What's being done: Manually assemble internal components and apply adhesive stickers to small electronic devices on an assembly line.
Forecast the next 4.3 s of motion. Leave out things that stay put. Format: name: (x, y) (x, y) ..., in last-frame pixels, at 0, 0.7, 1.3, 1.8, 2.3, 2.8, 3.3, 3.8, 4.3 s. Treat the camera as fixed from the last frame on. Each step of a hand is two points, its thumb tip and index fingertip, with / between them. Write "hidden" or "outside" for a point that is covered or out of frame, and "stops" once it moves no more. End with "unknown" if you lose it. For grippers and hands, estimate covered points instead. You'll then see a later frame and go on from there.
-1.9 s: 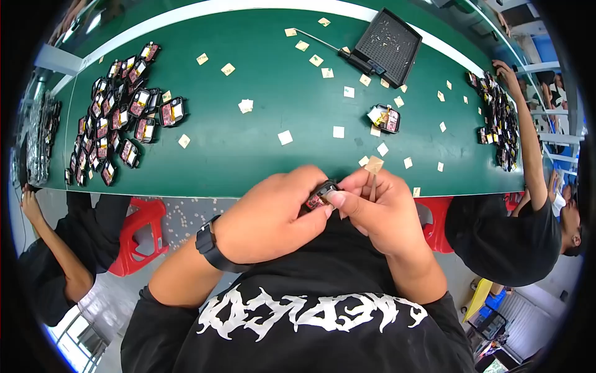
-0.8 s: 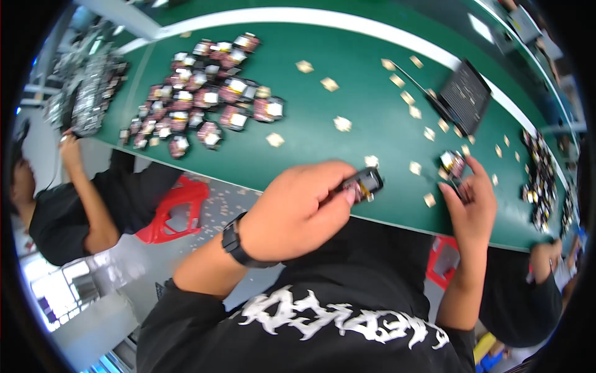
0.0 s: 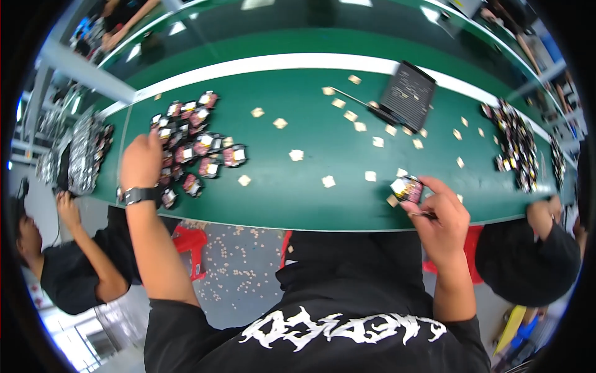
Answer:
small black device with pink circuit board: (408, 189) (356, 196) (357, 211) (362, 213) (359, 216) (359, 220) (360, 226) (363, 220) (364, 221)
metal tweezers: (424, 214) hidden hidden (390, 222) (396, 218) (403, 214) (404, 240) (400, 231) (399, 211)
tan square sticker backing: hidden hidden hidden hidden hidden hidden (390, 231) (391, 215) hidden
left hand: (154, 131)/(148, 146) (356, 209)/(362, 188) (362, 223)/(363, 208) (359, 222)/(363, 207) (364, 226)/(364, 223) (364, 231)/(380, 210) (360, 239)/(375, 221) (359, 233)/(378, 215) (354, 237)/(378, 205)
right hand: (405, 205)/(427, 209) (390, 214)/(402, 214) (384, 229)/(387, 223) (373, 234)/(385, 230) (377, 231)/(393, 227) (374, 226)/(379, 221) (381, 242)/(386, 233) (375, 232)/(375, 227) (371, 221)/(380, 217)

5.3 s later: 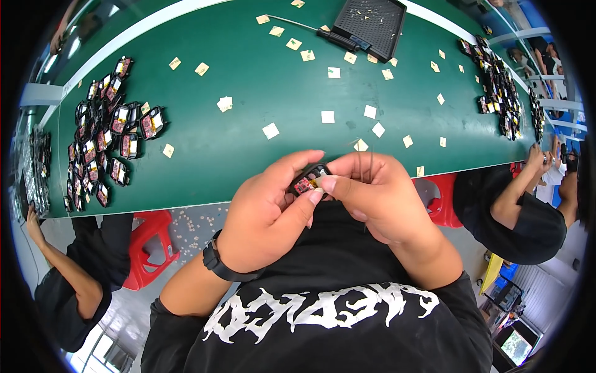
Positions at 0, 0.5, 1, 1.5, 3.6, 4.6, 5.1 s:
small black device with pink circuit board: (310, 180) (314, 195) (310, 197) (75, 151) hidden hidden hidden
metal tweezers: (365, 170) (366, 192) hidden hidden hidden (351, 154) (341, 148)
left hand: (312, 192)/(317, 157) (306, 207)/(323, 175) (298, 212)/(318, 176) (75, 156)/(71, 156) (304, 155)/(299, 104) (296, 144)/(307, 102) (289, 145)/(297, 113)
right hand: (327, 180)/(319, 184) (329, 202)/(324, 195) (341, 207)/(332, 181) (475, 116)/(480, 102) (349, 183)/(358, 171) (318, 144)/(332, 143) (314, 151)/(331, 147)

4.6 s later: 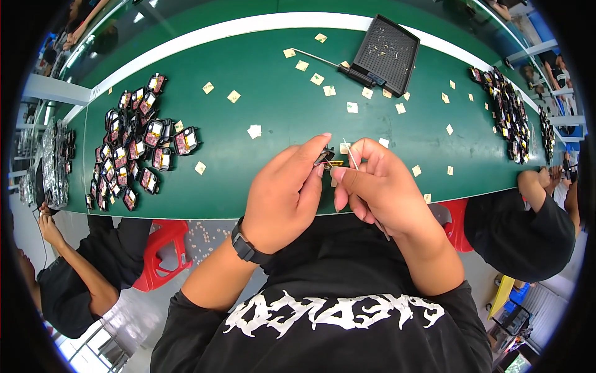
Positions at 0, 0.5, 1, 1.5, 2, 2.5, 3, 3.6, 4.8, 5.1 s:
small black device with pink circuit board: (324, 159) (311, 163) (313, 161) (314, 161) (316, 162) (318, 161) (316, 164) (315, 158) (189, 153) (112, 162)
metal tweezers: (363, 182) (354, 177) (356, 168) (356, 167) (356, 165) (357, 164) (356, 156) (354, 154) hidden hidden
tan square sticker backing: hidden (319, 161) (334, 144) (335, 144) (335, 143) (335, 142) (342, 132) (340, 131) hidden hidden
left hand: (315, 171)/(327, 135) (309, 172)/(317, 143) (309, 172)/(318, 144) (309, 169)/(320, 143) (308, 167)/(322, 141) (308, 178)/(323, 139) (316, 179)/(322, 128) (316, 171)/(324, 145) (196, 171)/(191, 149) (116, 159)/(109, 156)
right hand: (335, 172)/(347, 172) (331, 178)/(346, 175) (330, 182)/(331, 173) (338, 182)/(334, 169) (332, 168)/(334, 166) (325, 168)/(326, 166) (326, 167)/(329, 160) (328, 159)/(327, 160) (492, 139)/(495, 128) (497, 127)/(498, 111)

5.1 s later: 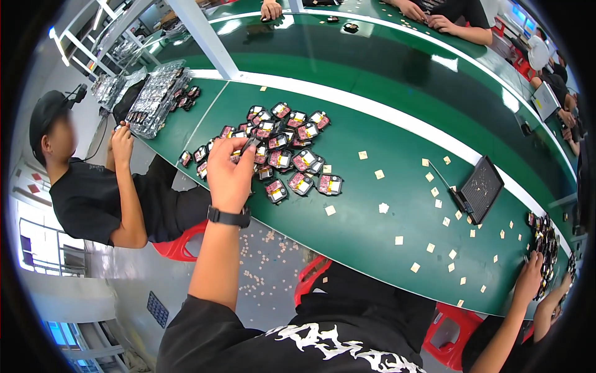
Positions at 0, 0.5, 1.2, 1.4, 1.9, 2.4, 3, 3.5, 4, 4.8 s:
small black device with pink circuit board: hidden hidden (530, 246) (529, 247) (414, 247) (410, 247) (413, 257) (413, 256) (412, 256) (414, 261)
metal tweezers: hidden hidden hidden hidden (414, 292) (418, 294) (422, 297) (426, 290) (438, 282) (443, 280)
left hand: (250, 150)/(244, 142) (260, 135)/(255, 127) (269, 170)/(269, 160) (308, 204)/(311, 195) (413, 256)/(424, 244) (411, 255)/(419, 239) (407, 263)/(417, 249) (409, 261)/(421, 253) (412, 260)/(422, 250) (413, 267)/(423, 259)
right hand: (529, 266)/(536, 252) (534, 256)/(539, 241) (531, 257)/(535, 246) (524, 263)/(530, 252) (417, 271)/(422, 263) (435, 270)/(432, 291) (417, 277)/(421, 280) (418, 271)/(426, 277) (418, 279)/(431, 257) (427, 272)/(429, 267)

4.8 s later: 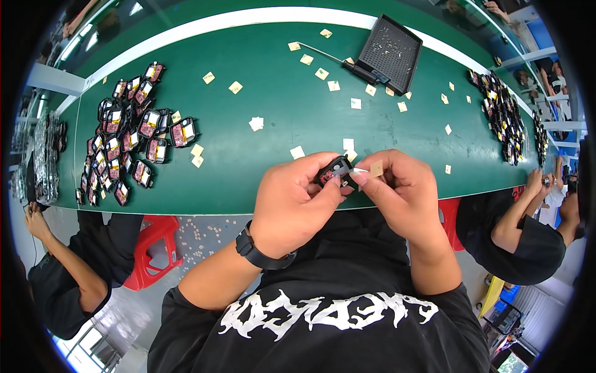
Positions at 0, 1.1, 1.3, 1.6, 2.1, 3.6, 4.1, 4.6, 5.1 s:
small black device with pink circuit board: hidden hidden hidden hidden hidden hidden (423, 152) (349, 156) (344, 152)
small black device with pink circuit board: hidden hidden hidden hidden hidden hidden (424, 164) (356, 173) (357, 171)
metal tweezers: (387, 181) (374, 178) (385, 164) (375, 164) hidden hidden hidden (383, 205) (385, 203)
pale yellow square sticker backing: hidden hidden hidden hidden hidden hidden hidden (366, 154) (365, 179)
left hand: (337, 179)/(347, 163) (331, 183)/(343, 155) (328, 184)/(341, 157) (333, 183)/(345, 160) (335, 181)/(344, 161) (135, 129)/(130, 131) (288, 159)/(289, 145) (346, 167)/(343, 149) (344, 155)/(340, 152)
right hand: (359, 179)/(359, 171) (344, 175)/(341, 174) (345, 169)/(348, 170) (341, 169)/(345, 169) (481, 145)/(487, 141) (498, 151)/(505, 138) (435, 179)/(437, 170) (386, 184)/(378, 172) (389, 190)/(375, 174)

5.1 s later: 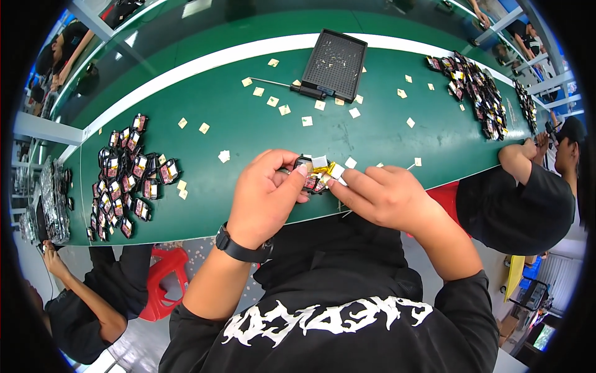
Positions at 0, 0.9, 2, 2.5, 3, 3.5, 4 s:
small black device with pink circuit board: (304, 167) (266, 190) (270, 202) (264, 210) (279, 208) (283, 201) (279, 210)
metal tweezers: (354, 207) hidden (315, 218) (311, 208) (327, 208) (330, 203) (324, 199)
pale yellow square sticker backing: (324, 188) (321, 240) hidden hidden hidden hidden hidden
left hand: (304, 169)/(303, 167) (263, 188)/(261, 175) (268, 211)/(270, 191) (263, 222)/(266, 197) (278, 218)/(284, 195) (284, 213)/(291, 190) (276, 225)/(288, 199)
right hand: (358, 194)/(338, 182) (324, 253)/(324, 244) (288, 217)/(306, 213) (285, 226)/(292, 212) (293, 217)/(297, 208) (296, 209)/(294, 202) (284, 213)/(294, 206)

